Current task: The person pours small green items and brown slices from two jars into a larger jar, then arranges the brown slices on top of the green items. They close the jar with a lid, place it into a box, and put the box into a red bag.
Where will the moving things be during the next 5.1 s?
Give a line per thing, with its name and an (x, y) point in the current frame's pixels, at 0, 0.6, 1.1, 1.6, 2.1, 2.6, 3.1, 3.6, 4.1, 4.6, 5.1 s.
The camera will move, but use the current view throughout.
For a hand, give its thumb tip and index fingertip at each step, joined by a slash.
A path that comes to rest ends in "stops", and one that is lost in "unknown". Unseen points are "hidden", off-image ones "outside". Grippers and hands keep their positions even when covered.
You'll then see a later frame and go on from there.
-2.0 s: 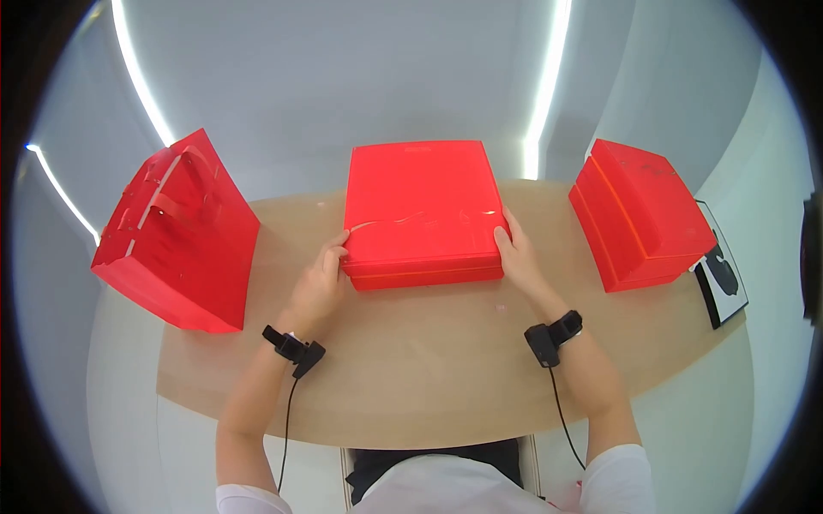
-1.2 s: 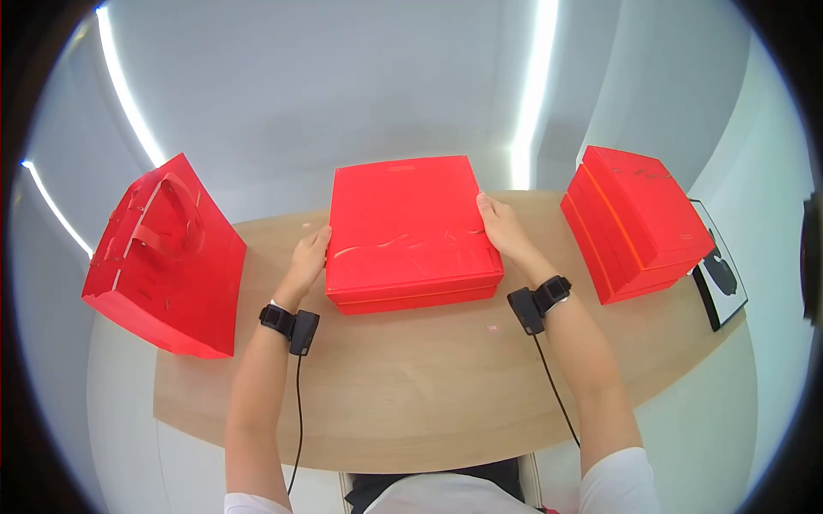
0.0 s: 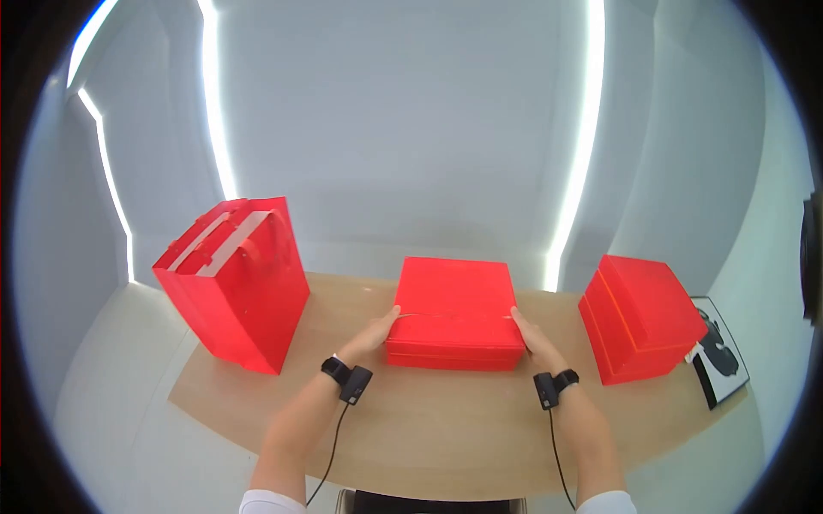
red gift box: (455, 311) (452, 312) (463, 321) (457, 319) (463, 311) (466, 257) (472, 309) (461, 332) (459, 344) (455, 335) hidden
red paper bag with ribbon handles: (255, 289) (255, 289) (255, 289) (254, 288) (257, 289) (324, 288) (326, 302) (331, 314) (332, 318) (357, 319) (342, 307)
left hand: (400, 307)/(409, 318) (353, 291)/(356, 299) (190, 271)/(182, 261) (186, 252)/(174, 253) (193, 254)/(194, 260) (308, 274)/(300, 276) (377, 320)/(369, 325) (390, 346)/(382, 349) (398, 324)/(398, 311) (433, 321)/(438, 307) (413, 288)/(417, 280)
right hand: (513, 309)/(502, 319) (506, 316)/(490, 319) (510, 326)/(505, 323) (514, 326)/(500, 324) (531, 323)/(519, 320) (554, 294)/(535, 283) (536, 337)/(524, 331) (524, 353)/(513, 346) (512, 367)/(511, 355) (461, 349)/(465, 340) (408, 314)/(395, 316)

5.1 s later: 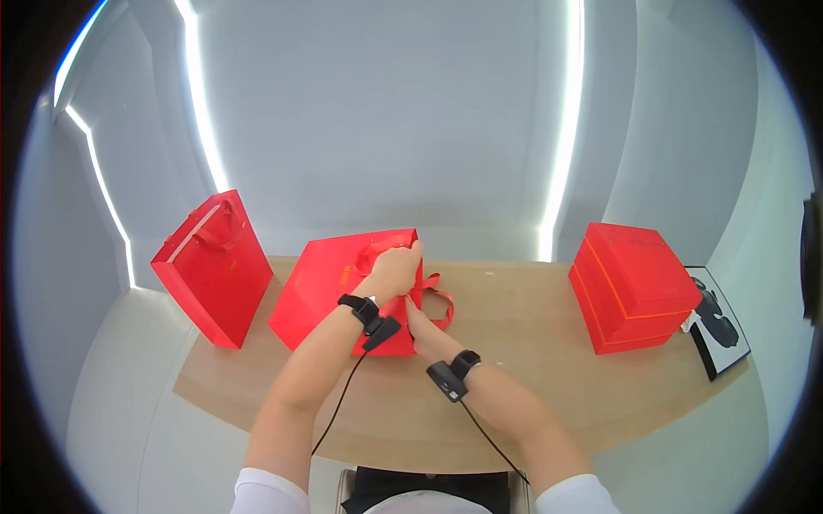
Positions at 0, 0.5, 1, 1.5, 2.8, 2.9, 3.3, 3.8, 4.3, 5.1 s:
red and orange box base containing jars: (628, 299) (628, 299) (629, 300) (627, 299) (645, 303) (647, 301) (650, 301) (665, 297) (667, 300) (686, 280)
left hand: (407, 265)/(410, 256) (409, 284)/(397, 273) (385, 385)/(384, 369) (399, 392)/(403, 379) (610, 298)/(600, 281) (612, 294)/(602, 277) (615, 275)/(601, 267) (639, 279)/(615, 260) (624, 301)/(612, 265) (625, 259)/(619, 263)
right hand: (403, 291)/(391, 293) (449, 315)/(443, 312) (679, 294)/(691, 300) (687, 293)/(690, 296) (678, 308)/(693, 296) (677, 307)/(694, 294) (692, 296)/(686, 301) (700, 290)/(699, 287) (691, 305)/(693, 300) (698, 272)/(689, 279)

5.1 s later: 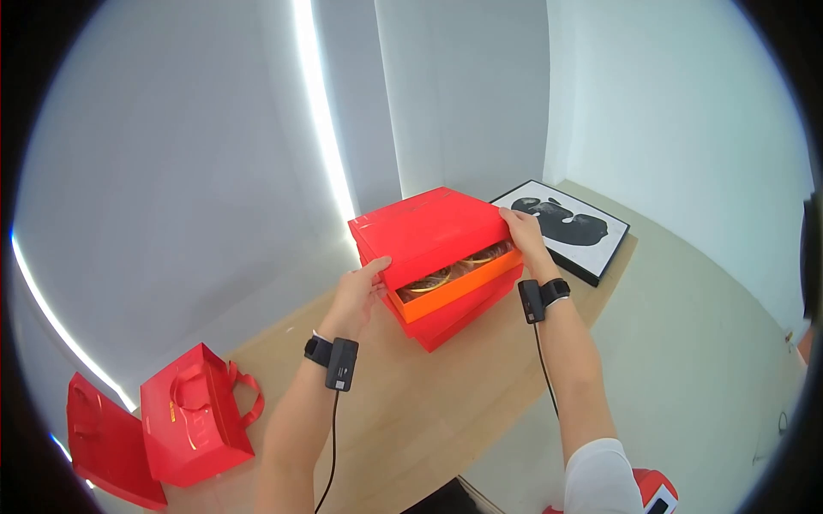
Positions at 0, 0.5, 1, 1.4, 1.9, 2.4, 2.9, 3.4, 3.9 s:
red gift box lid: (428, 233) (414, 162) (414, 176) (426, 199) (433, 234) (434, 239) (435, 241) (434, 245) (429, 245)
red and orange box base containing jars: (447, 279) (447, 279) (447, 279) (447, 279) (447, 279) (447, 279) (428, 274) (431, 276) (403, 291)
left hand: (387, 256)/(389, 261) (342, 189)/(353, 196) (341, 201)/(355, 210) (359, 221)/(369, 232) (396, 272)/(397, 275) (402, 274)/(394, 275) (409, 275)/(406, 291) (410, 287)/(396, 292) (392, 265)/(366, 247)
right hand: (501, 206)/(498, 217) (514, 144)/(504, 153) (513, 149)/(502, 165) (511, 165)/(504, 176) (515, 210)/(508, 214) (520, 219)/(517, 223) (525, 222)/(518, 231) (521, 232)/(516, 237) (528, 232)/(516, 227)

